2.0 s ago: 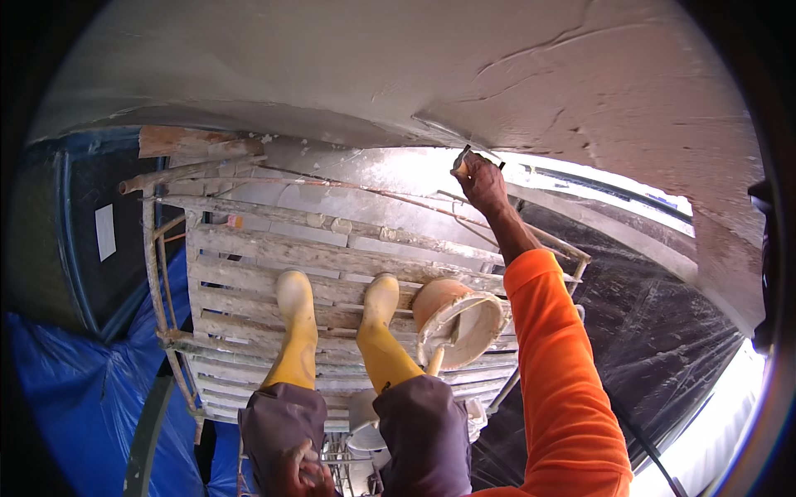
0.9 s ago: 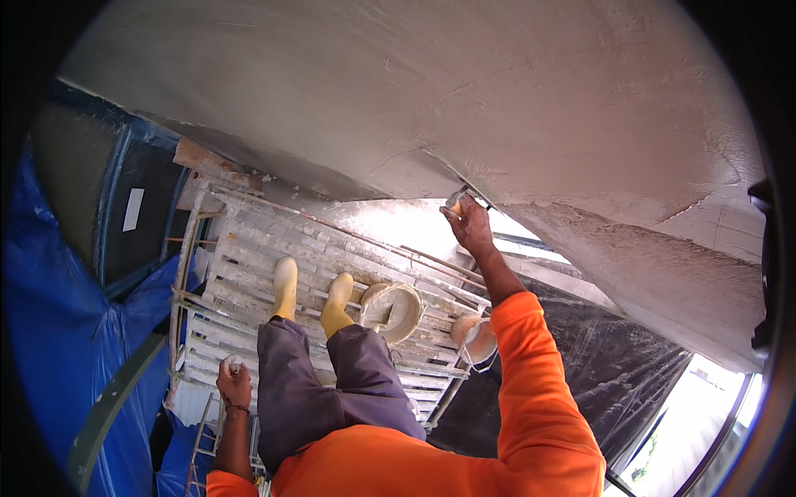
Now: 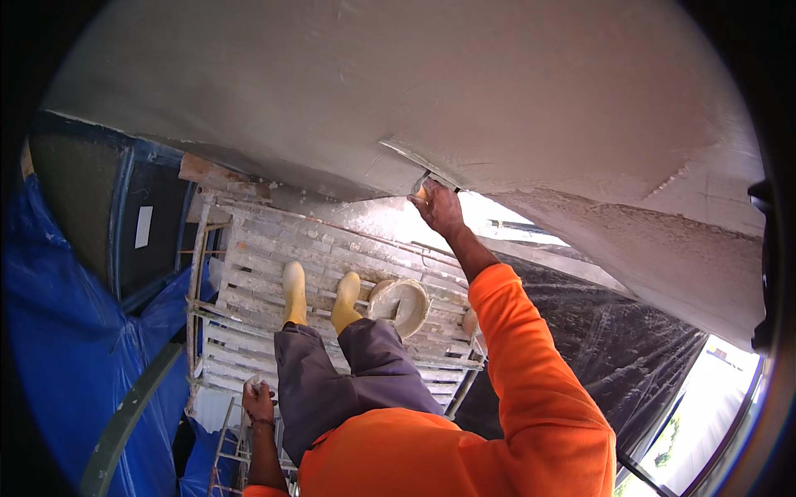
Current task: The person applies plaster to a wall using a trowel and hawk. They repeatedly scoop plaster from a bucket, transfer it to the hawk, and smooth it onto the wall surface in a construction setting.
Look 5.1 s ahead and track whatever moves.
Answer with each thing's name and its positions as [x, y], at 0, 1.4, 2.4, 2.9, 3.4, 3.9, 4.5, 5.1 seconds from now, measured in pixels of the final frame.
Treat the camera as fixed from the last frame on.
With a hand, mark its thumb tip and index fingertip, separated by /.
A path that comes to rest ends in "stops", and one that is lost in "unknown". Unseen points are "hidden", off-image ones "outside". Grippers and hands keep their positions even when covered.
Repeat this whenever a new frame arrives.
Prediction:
large rectangular steel finishing trowel: [422, 170] [495, 368] [393, 329] [291, 286] [290, 277] [286, 271] [311, 259] [301, 267]
small wooden-handled scooping trowel: [396, 313] [396, 313] [396, 313] [393, 318] [418, 308] [390, 328] [383, 315] [387, 315]
left hand: [263, 381]/[260, 378] [284, 232]/[294, 204] [380, 326]/[391, 338] [279, 282]/[286, 290] [278, 273]/[282, 280] [274, 268]/[277, 275] [307, 255]/[307, 261] [296, 264]/[293, 270]
right hand: [410, 197]/[424, 191] [521, 364]/[509, 353] [377, 331]/[363, 325] [380, 324]/[379, 326] [405, 311]/[401, 312] [382, 338]/[380, 340] [377, 326]/[375, 325] [378, 317]/[374, 322]

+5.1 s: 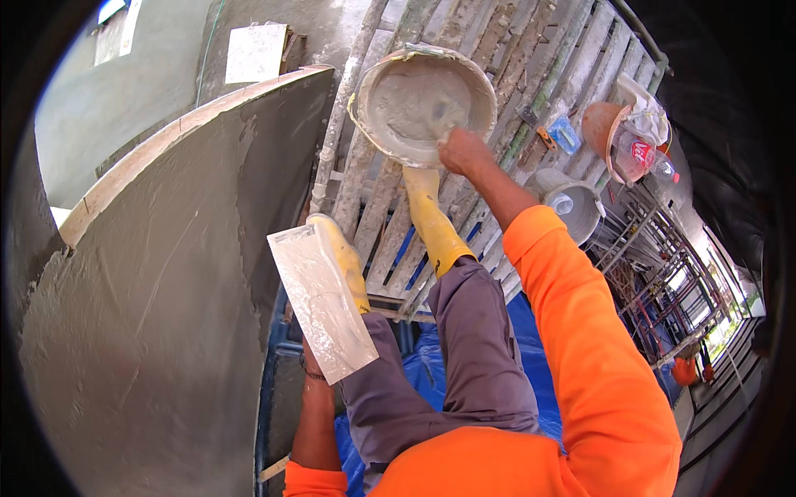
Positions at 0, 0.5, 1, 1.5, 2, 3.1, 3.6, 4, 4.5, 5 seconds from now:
large rectangular steel finishing trowel: [322, 302] [325, 300] [319, 228] [420, 204] [400, 188] [149, 264] [92, 368] [97, 340] [102, 427] [137, 258]
small wooden-handled scooping trowel: [442, 119] [439, 109] [422, 129] [470, 205] hidden [439, 137] stops
left hand: [312, 323]/[327, 311] [311, 321]/[330, 308] [300, 245]/[320, 232] [380, 199]/[403, 193] [344, 184]/[369, 176] [277, 400]/[289, 391] [264, 410]/[276, 401] [260, 412]/[269, 400] [263, 420]/[270, 407] [287, 426]/[290, 415]
right hand: [438, 147]/[451, 147] [438, 134]/[451, 134] [436, 167]/[440, 154] [469, 221]/[479, 198] [465, 179]/[475, 162] [153, 268]/[147, 248] [100, 380]/[105, 362] [98, 348]/[105, 335] [120, 444]/[117, 433] [135, 239]/[144, 246]

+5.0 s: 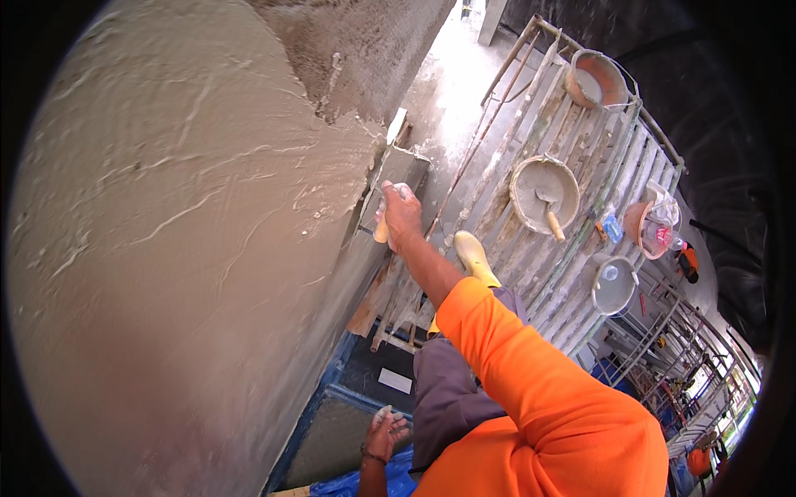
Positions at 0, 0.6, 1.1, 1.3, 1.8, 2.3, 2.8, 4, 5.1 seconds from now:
large rectangular steel finishing trowel: [372, 199] [330, 223] [380, 242] [384, 213] [370, 225] [369, 204] [300, 244] outside [374, 198]
left hand: [388, 415]/[390, 407] [366, 406]/[367, 398] [361, 414]/[362, 407] [371, 427]/[371, 421] [375, 421]/[373, 414] [385, 432]/[383, 426] [369, 413]/[367, 406] [347, 392]/[345, 384] [386, 456]/[383, 450]
right hand: [386, 185]/[385, 194] [345, 188]/[347, 202] [392, 206]/[388, 220] [395, 182]/[395, 191] [389, 204]/[386, 215] [383, 184]/[383, 194] [320, 211]/[326, 227] outside [395, 182]/[389, 192]

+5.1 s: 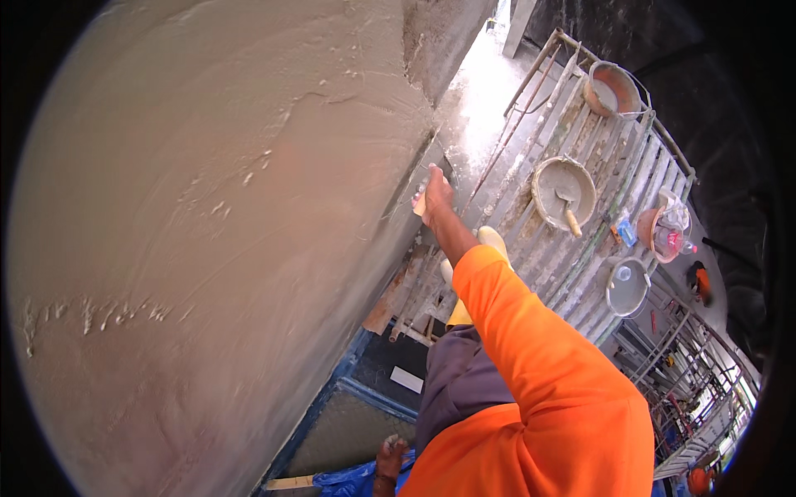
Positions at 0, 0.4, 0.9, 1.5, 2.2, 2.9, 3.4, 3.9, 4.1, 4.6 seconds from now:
large rectangular steel finishing trowel: [412, 180] [401, 170] [350, 137] hidden hidden [329, 101] hidden hidden hidden [424, 185]
left hand: [401, 440]/[397, 436] [392, 415]/[388, 409] [384, 392]/[385, 388] [371, 365]/[370, 364] [404, 362]/[403, 361] [505, 368]/[494, 367] [456, 337]/[454, 338] [459, 330]/[453, 329] [458, 333]/[450, 333] [479, 353]/[475, 354]
right hand: [433, 166]/[426, 176] [421, 157]/[417, 169] [381, 113]/[378, 137] unknown

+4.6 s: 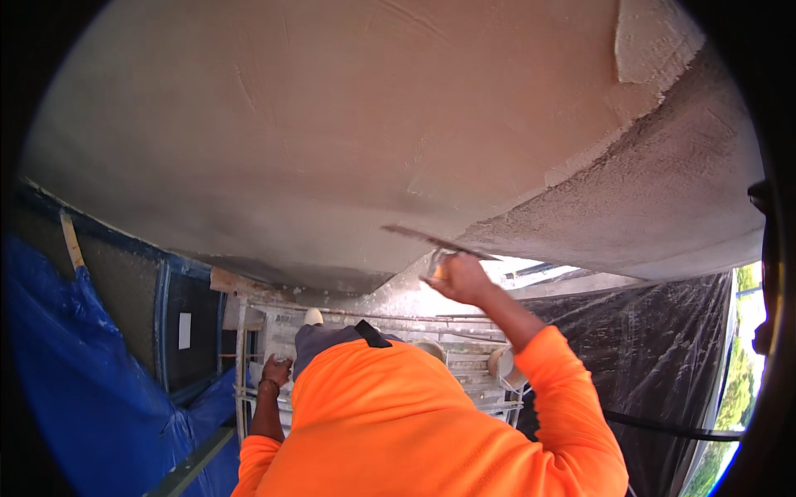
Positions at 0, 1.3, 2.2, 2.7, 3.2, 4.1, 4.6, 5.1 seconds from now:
large rectangular steel finishing trowel: [439, 245] [380, 279] [388, 238] [437, 192] [572, 92] hidden hidden hidden
left hand: [290, 360]/[284, 358] [332, 394]/[326, 388] [289, 410]/[285, 409] [281, 386]/[278, 384] [280, 341]/[276, 338] [300, 315]/[299, 309] [298, 294]/[290, 291] [295, 270]/[290, 267]
right hand: [425, 280]/[448, 274] [380, 288]/[383, 283] [385, 262]/[392, 255] [430, 233]/[446, 223] [561, 171]/[570, 159] unknown

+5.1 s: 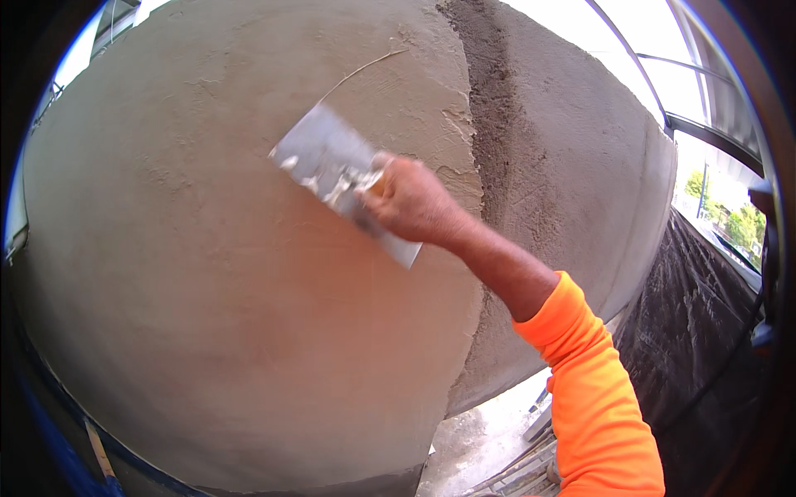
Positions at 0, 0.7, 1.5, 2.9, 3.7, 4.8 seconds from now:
large rectangular steel finishing trowel: [348, 184] [341, 90] [344, 184] [396, 354] [527, 493] outside
left hand: [330, 485]/[325, 484] [331, 467]/[326, 466] outside outside outside outside
right hand: [367, 186]/[380, 181] [333, 73]/[354, 79] [371, 201]/[375, 179] [410, 366]/[411, 364] outside outside

